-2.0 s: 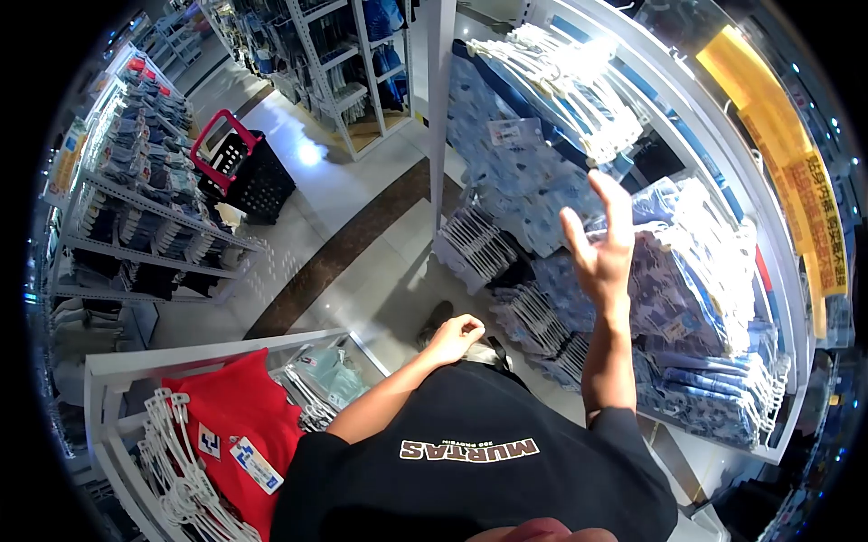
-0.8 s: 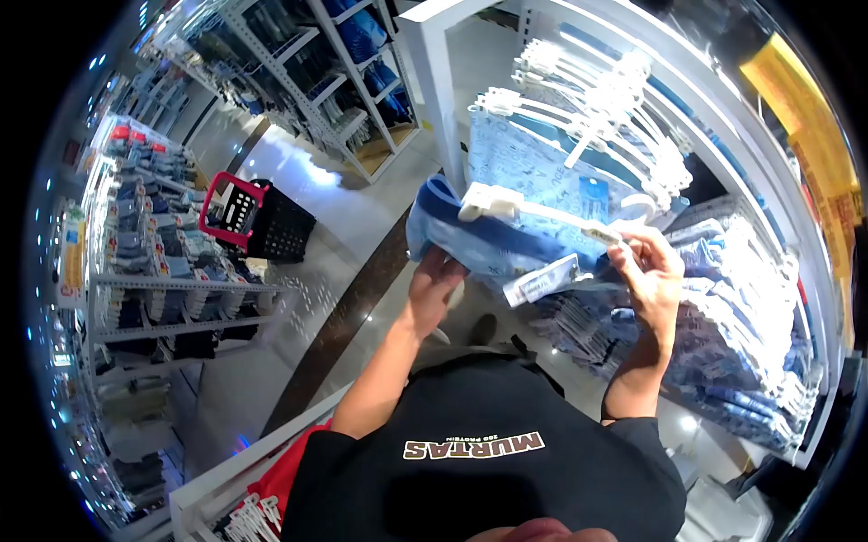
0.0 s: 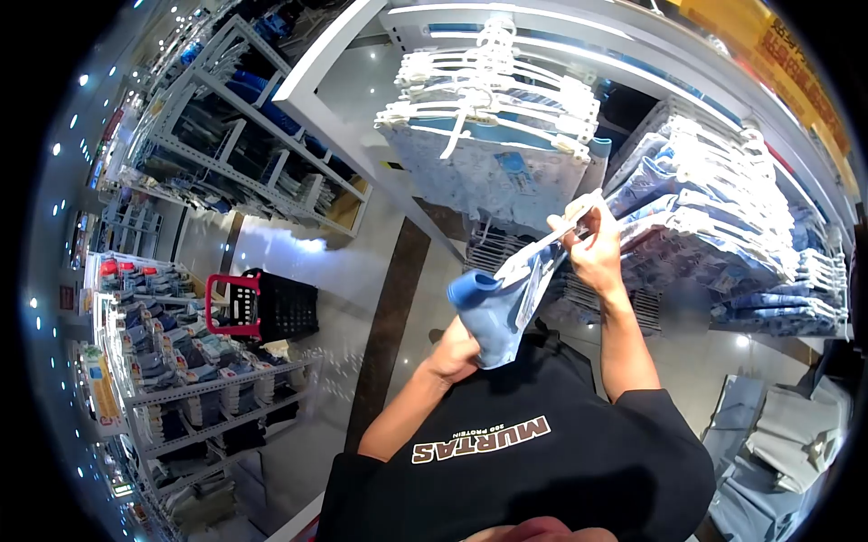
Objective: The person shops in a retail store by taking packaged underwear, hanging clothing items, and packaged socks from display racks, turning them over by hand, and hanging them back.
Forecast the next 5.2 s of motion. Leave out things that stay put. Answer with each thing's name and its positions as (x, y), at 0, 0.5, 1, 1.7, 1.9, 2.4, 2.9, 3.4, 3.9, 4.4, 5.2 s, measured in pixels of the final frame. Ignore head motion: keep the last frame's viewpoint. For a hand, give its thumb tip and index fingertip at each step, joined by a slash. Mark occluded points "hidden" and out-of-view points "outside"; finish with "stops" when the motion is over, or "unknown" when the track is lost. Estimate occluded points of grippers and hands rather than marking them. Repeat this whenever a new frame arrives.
blue patterned briefs with dark waistband on hanger: (509, 298) (612, 316) (596, 313) (582, 310) (586, 311) (566, 325) (480, 268) (480, 236) (530, 353) (607, 356) (548, 374)
pale blue printed briefs on hanger: (481, 169) (481, 169) (481, 169) (481, 169) (481, 169) (481, 169) (481, 169) (441, 161) (518, 280) (579, 284) (514, 302)
left hand: (498, 337)/(507, 289) (517, 306)/(511, 284) (551, 327)/(555, 319) (518, 309)/(524, 307) (529, 331)/(531, 325) (508, 305)/(513, 314) (458, 291)/(471, 278) (457, 295)/(470, 286) (416, 278)/(433, 268) (511, 294)/(524, 284) (477, 297)/(466, 282)
right hand: (557, 223)/(570, 218) (611, 206)/(572, 209) (599, 204)/(570, 218) (586, 201)/(554, 216) (588, 200)/(555, 214) (537, 207)/(529, 212) (508, 154)/(512, 123) (505, 136)/(498, 122) (548, 189)/(542, 173) (567, 206)/(539, 191) (514, 225)/(529, 229)

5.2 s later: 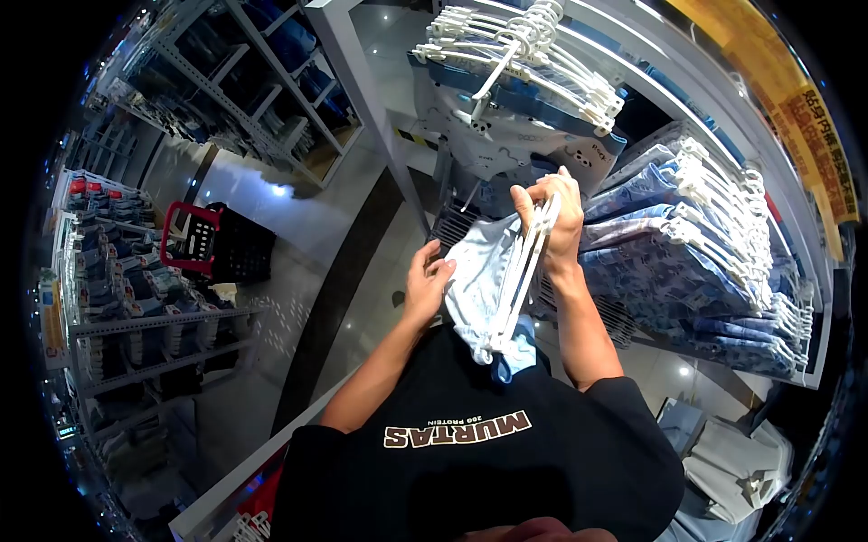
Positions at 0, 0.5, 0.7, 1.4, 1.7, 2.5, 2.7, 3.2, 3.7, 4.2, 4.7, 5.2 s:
blue patterned briefs with dark waistband on hanger: (517, 352) (450, 243) (451, 206) (449, 180) (459, 170) (459, 170) (459, 170) (459, 170) (459, 170) (459, 170) (459, 170) hidden
pale blue printed briefs on hanger: (483, 278) (426, 182) hidden hidden hidden hidden hidden hidden hidden hidden hidden hidden
left hand: (453, 262)/(443, 245) (412, 261)/(451, 255) (409, 265)/(435, 258) (415, 272)/(416, 270) (373, 354)/(373, 360) (381, 343)/(378, 339) (380, 346)/(376, 344) (346, 349)/(350, 353) (331, 293)/(334, 295) (295, 327)/(296, 334) (283, 297)/(287, 301) (210, 250)/(209, 252)
right hand: (516, 192)/(530, 200) (538, 111)/(543, 92) (522, 94)/(522, 74) (498, 124)/(513, 88) (468, 241)/(469, 230) (480, 295)/(480, 292) (462, 284)/(462, 283) (484, 292)/(486, 295) (421, 291)/(424, 288) (420, 298)/(419, 300) (361, 236)/(365, 237) (309, 191)/(313, 192)

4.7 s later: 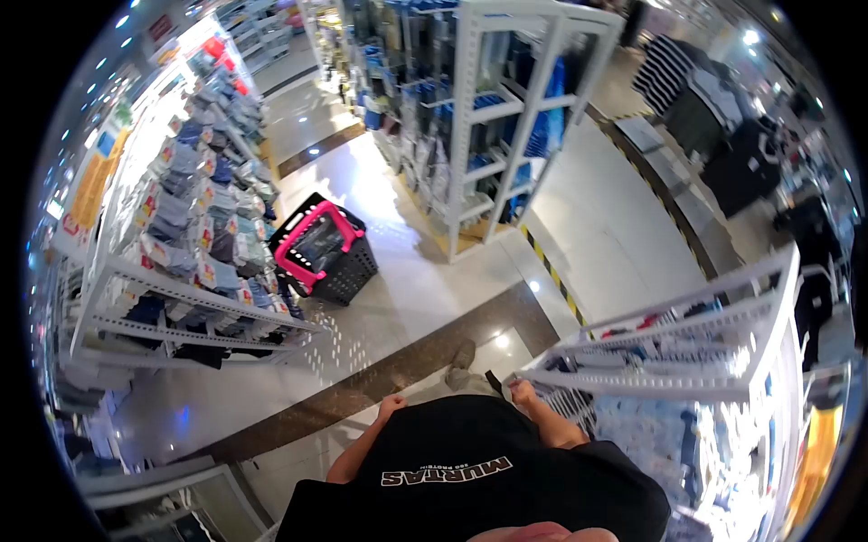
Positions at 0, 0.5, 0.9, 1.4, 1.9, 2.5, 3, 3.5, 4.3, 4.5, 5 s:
black shopping basket with pink handle: (325, 252) (325, 252) (322, 245) (317, 240) (313, 219) (315, 201) (312, 182) (315, 161) stops
black socks in blue package: hidden hidden hidden hidden (440, 47) (440, 47) (440, 47) (440, 47) (440, 47) (439, 50) (422, 59)
left hand: (405, 399)/(403, 402) (360, 315)/(356, 313) (296, 218)/(293, 232) (284, 206)/(280, 223) (268, 185)/(262, 196) (261, 155)/(259, 160) (265, 132)/(263, 139) (270, 112)/(268, 118) (305, 81)/(307, 81) (331, 86)/(333, 86) (364, 77)/(370, 79)
right hand: (507, 387)/(507, 388) (483, 312)/(484, 313) (452, 291)/(453, 291) (317, 212)/(317, 193) (285, 193)/(287, 188) (275, 163)/(276, 160) (279, 134)/(278, 131) (334, 141)/(340, 141) (430, 66)/(447, 68) (430, 64)/(436, 70) (414, 74)/(414, 78)

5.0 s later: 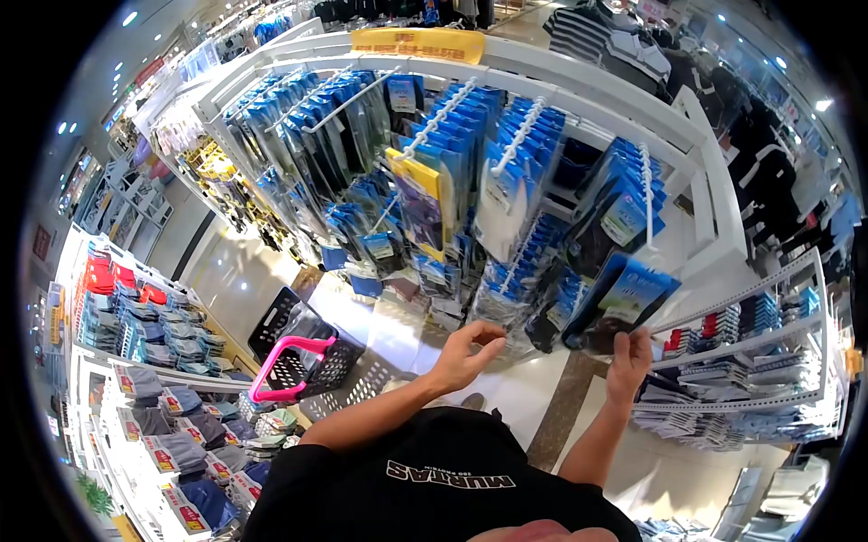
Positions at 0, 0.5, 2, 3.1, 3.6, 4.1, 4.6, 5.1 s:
black socks in blue package: (620, 305) (523, 364) (609, 244) stops
black ankle socks in blue package: (553, 316) (553, 316) (553, 316) (554, 366) (531, 370) (562, 388) (555, 372) (560, 332)
left hand: (501, 344)/(501, 336) (522, 362)/(520, 355) (500, 366)/(505, 374) (496, 361)/(498, 361) (518, 372)/(511, 373) (529, 398)/(532, 392) (509, 388)/(509, 389) (501, 388)/(500, 391)
right hand: (618, 333)/(620, 338) (513, 362)/(494, 361) (615, 265)/(626, 262) (578, 344)/(575, 342) (569, 358)/(568, 347) (571, 365)/(546, 358) (580, 359)/(571, 368) (578, 336)/(576, 341)

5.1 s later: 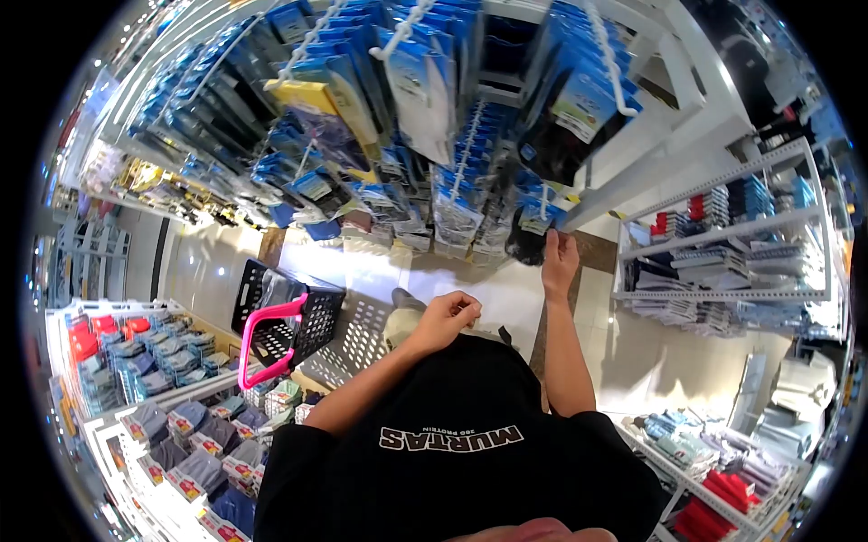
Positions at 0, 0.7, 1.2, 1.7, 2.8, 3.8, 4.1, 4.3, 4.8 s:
gray socks in blue package: (456, 217) (456, 217) (456, 244) (482, 256) (468, 226) (365, 216) stops
white socks in blue package: (422, 102) (422, 102) (422, 102) (422, 102) (422, 102) (385, 112) (360, 168) (321, 188) (269, 275)
left hand: (477, 309)/(477, 311) (455, 307)/(455, 309) (432, 294)/(418, 274) (465, 305)/(461, 293) (438, 306)/(438, 307) (339, 292)/(346, 295) (324, 291)/(332, 292) (326, 294)/(333, 293) (296, 280)/(308, 265)
right hand: (554, 232)/(553, 238) (472, 236)/(486, 220) (472, 247)/(475, 243) (514, 246)/(508, 238) (477, 222)/(487, 221) (435, 132)/(446, 127) (443, 189)/(452, 179) (418, 210)/(427, 195) (332, 248)/(320, 254)

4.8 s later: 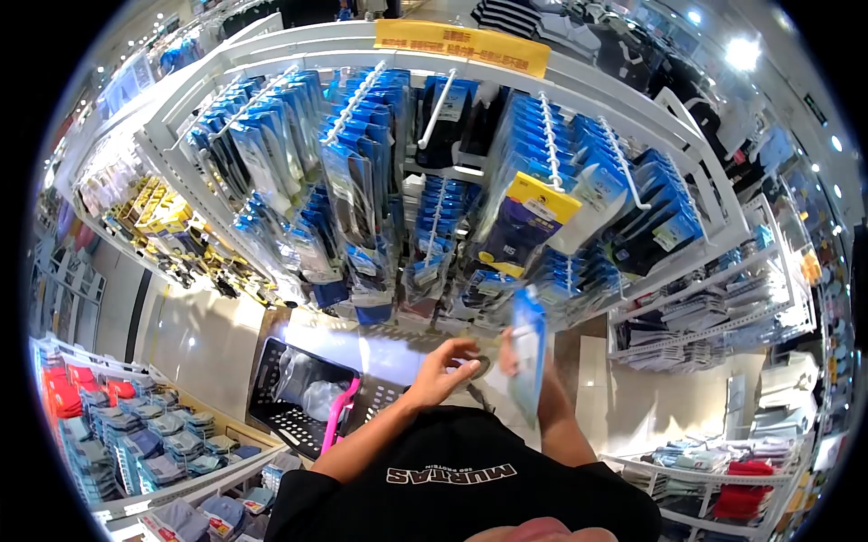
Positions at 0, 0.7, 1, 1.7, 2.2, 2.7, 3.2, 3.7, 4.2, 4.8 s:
white socks in blue package: (526, 355) (470, 353) (531, 322) (591, 227) (564, 227) stops
navy socks in yellow package: (526, 225) (526, 225) (526, 225) (526, 225) (525, 223) (539, 264) (436, 345) (449, 340) (485, 342) (545, 231)
left hand: (475, 363)/(474, 348) (462, 346)/(462, 341) (454, 361)/(457, 358) (432, 362)/(435, 363) (435, 367)/(438, 368) (427, 367)/(430, 367) (423, 342)/(431, 342) (429, 357)/(436, 343) (423, 356)/(413, 379) (391, 368)/(387, 373)
right hand: (525, 331)/(507, 337) (474, 363)/(450, 363) (548, 330)/(548, 312) (602, 244)/(609, 237) (527, 256)/(536, 246) (528, 296)/(535, 294) (465, 351)/(464, 332) (459, 333)/(440, 327) (501, 328)/(468, 320) (562, 226)/(557, 228)

